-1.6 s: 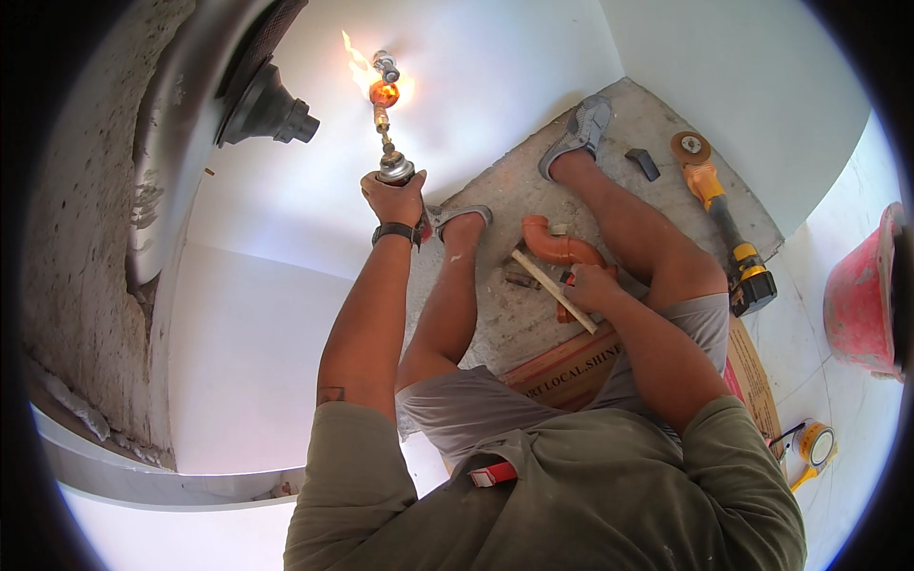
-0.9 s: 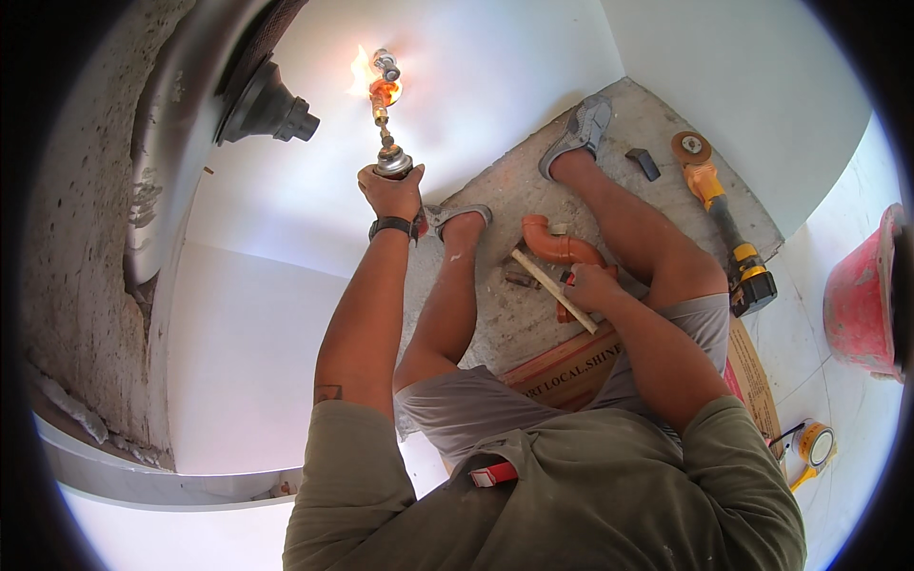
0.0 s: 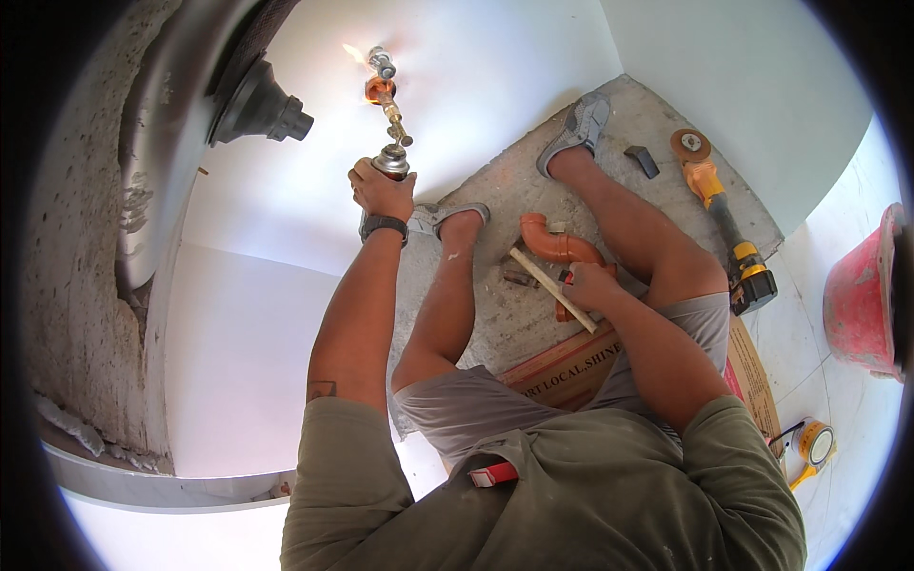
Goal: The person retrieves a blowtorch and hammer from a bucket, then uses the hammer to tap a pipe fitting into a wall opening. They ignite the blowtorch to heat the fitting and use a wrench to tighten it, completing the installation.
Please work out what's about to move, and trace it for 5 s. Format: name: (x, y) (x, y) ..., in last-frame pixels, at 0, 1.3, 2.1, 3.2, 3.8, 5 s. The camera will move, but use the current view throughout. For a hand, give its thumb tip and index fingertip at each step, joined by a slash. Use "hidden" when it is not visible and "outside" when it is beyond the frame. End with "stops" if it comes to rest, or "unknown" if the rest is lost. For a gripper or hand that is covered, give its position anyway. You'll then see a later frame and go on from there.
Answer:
gas canister blowtorch: (391, 163) (396, 159) (392, 151) (453, 216) (471, 251) (378, 359)
small red lighter: (566, 276) (567, 277) (566, 276) (523, 248) (488, 236) hidden
left hand: (412, 177)/(370, 161) (423, 168)/(378, 167) (423, 159)/(379, 160) (482, 221)/(436, 220) (508, 252)/(459, 251) (395, 355)/(378, 362)
right hand: (568, 290)/(576, 283) (566, 290)/(576, 282) (567, 289)/(576, 281) (499, 258)/(516, 238) (470, 239)/(493, 244) (693, 268)/(695, 258)

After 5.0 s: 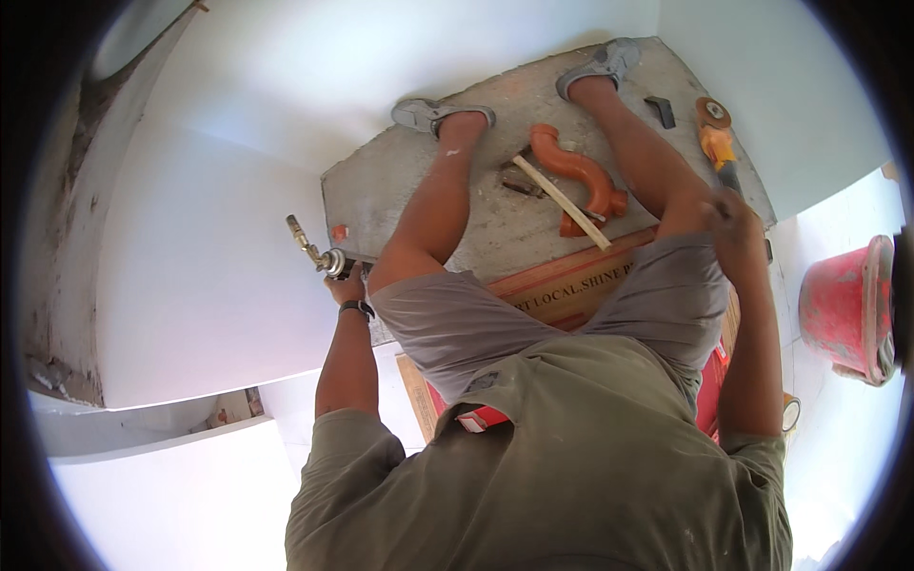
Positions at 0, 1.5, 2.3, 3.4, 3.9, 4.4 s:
gas canister blowtorch: (337, 264) hidden (420, 167) stops
dark-handled screwdriver: (531, 188) (477, 48) (462, 6) (452, 3) stops
left hand: (357, 260)/(336, 268) (470, 30)/(483, 45) outside/(473, 10) outside/(454, 5) (450, 9)/(453, 18) (451, 3)/(448, 12)
right hand: (710, 212)/(710, 205) (496, 87)/(501, 84) (483, 34)/(482, 22) (466, 27)/(463, 22) (455, 39)/(463, 32) (453, 40)/(461, 30)

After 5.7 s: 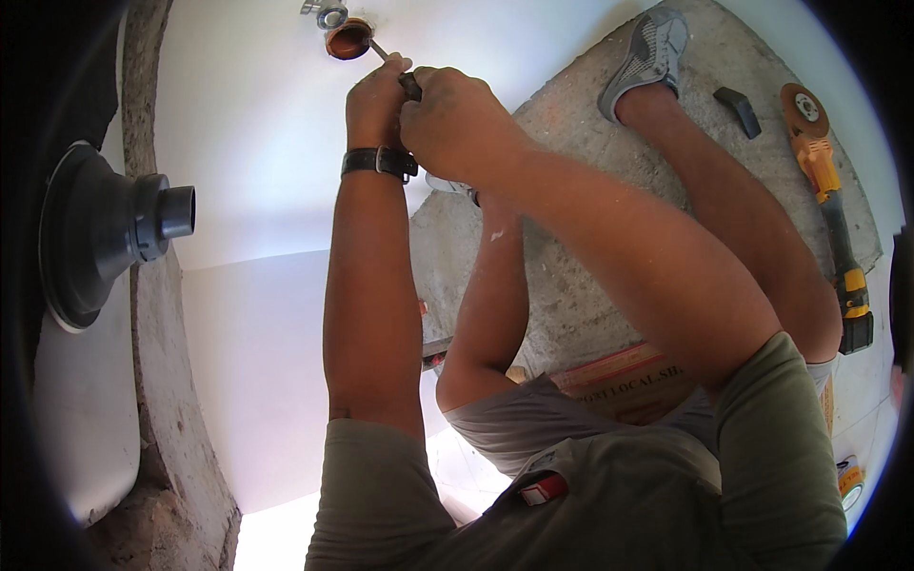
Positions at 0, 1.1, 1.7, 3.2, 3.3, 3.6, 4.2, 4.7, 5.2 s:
left hand: (402, 57)/(414, 70) (389, 55)/(404, 68) (397, 57)/(408, 67) (395, 55)/(400, 73) (394, 55)/(401, 73) (393, 49)/(399, 66) (390, 50)/(398, 58) (363, 41)/(352, 38) (360, 39)/(351, 40)
right hand: (415, 116)/(424, 112) (410, 125)/(415, 100) (413, 114)/(419, 102) (418, 109)/(415, 93) (418, 112)/(417, 97) (412, 97)/(410, 103) (417, 95)/(408, 96) (433, 108)/(427, 99) (425, 111)/(424, 102)

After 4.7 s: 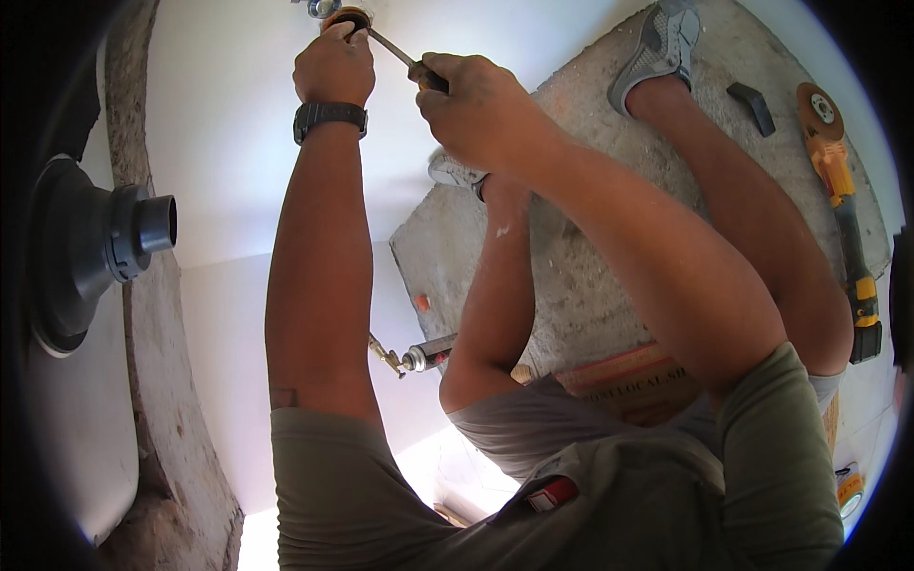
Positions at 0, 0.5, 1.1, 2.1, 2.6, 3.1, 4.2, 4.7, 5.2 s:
dark-handled screwdriver: (407, 61) (405, 64) (403, 65) (365, 57) (386, 69) (380, 56) (369, 36) (373, 41) (374, 49)
left hand: (361, 30)/(350, 27) (358, 28)/(349, 29) (357, 28)/(346, 27) (374, 59)/(401, 43) (384, 70)/(411, 62) (395, 58)/(413, 60) (371, 60)/(379, 54) (367, 49)/(378, 47) (375, 54)/(393, 53)
right hand: (435, 99)/(429, 88) (427, 101)/(426, 92) (424, 101)/(426, 89) (377, 100)/(389, 88) (394, 112)/(406, 96) (387, 114)/(392, 88) (370, 108)/(373, 102) (382, 94)/(378, 98) (379, 125)/(383, 98)

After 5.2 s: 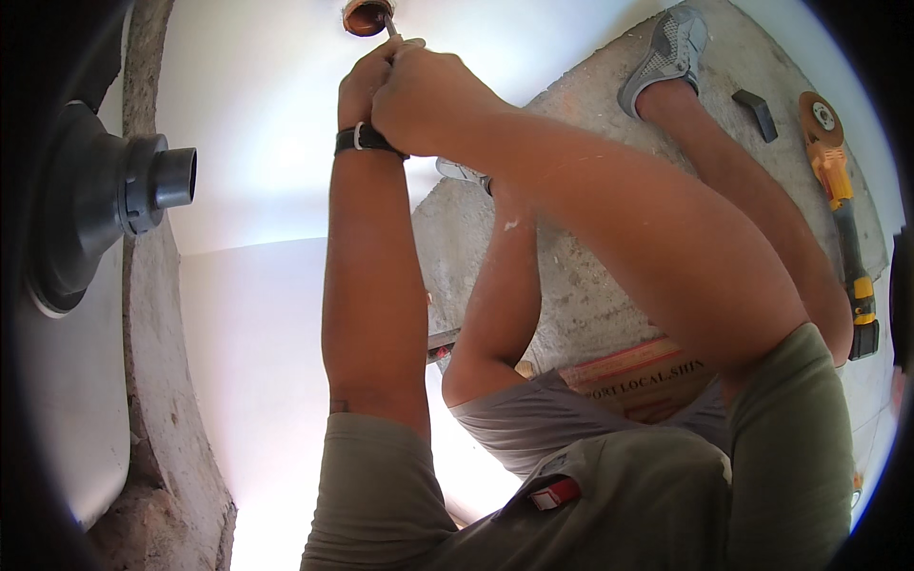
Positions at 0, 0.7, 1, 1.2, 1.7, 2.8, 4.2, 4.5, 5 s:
dark-handled screwdriver: (396, 39) (410, 43) (404, 42) (401, 39) (404, 47) (437, 45) (435, 35) (414, 80) (563, 135)
left hand: (395, 44)/(412, 44) (408, 29)/(415, 45) (409, 34)/(408, 47) (401, 34)/(411, 46) (403, 41)/(417, 51) (455, 39)/(460, 48) (414, 12)/(412, 23) (402, 52)/(407, 64) (392, 57)/(392, 70)
right hand: (399, 111)/(403, 87) (418, 83)/(422, 60) (410, 84)/(416, 63) (420, 90)/(420, 61) (438, 94)/(429, 53) (483, 80)/(475, 67) (491, 37)/(488, 34) (480, 52)/(483, 52) (579, 172)/(585, 164)

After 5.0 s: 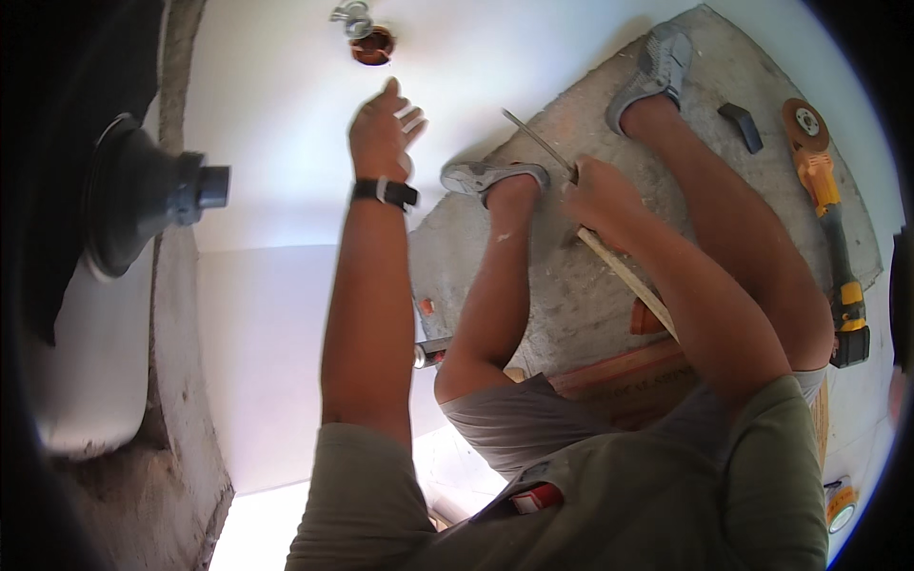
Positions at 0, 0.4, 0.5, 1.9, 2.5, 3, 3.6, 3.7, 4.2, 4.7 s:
dark-handled screwdriver: (553, 153) (668, 241) (667, 239) (648, 202) stops
yellow-handled tin snips: hidden hidden hidden hidden hidden hidden hidden hidden (576, 293) (511, 196)
left hand: (395, 83)/(396, 93) (518, 177)/(518, 168) (515, 188)/(515, 172) (540, 250)/(535, 236) (520, 260)/(514, 249) (542, 281)/(534, 265) (688, 398)/(696, 339) (752, 404)/(765, 340) (520, 244)/(581, 240) (488, 199)/(512, 190)
right hand: (565, 188)/(573, 180) (617, 228)/(620, 211) (627, 246)/(630, 226) unknown

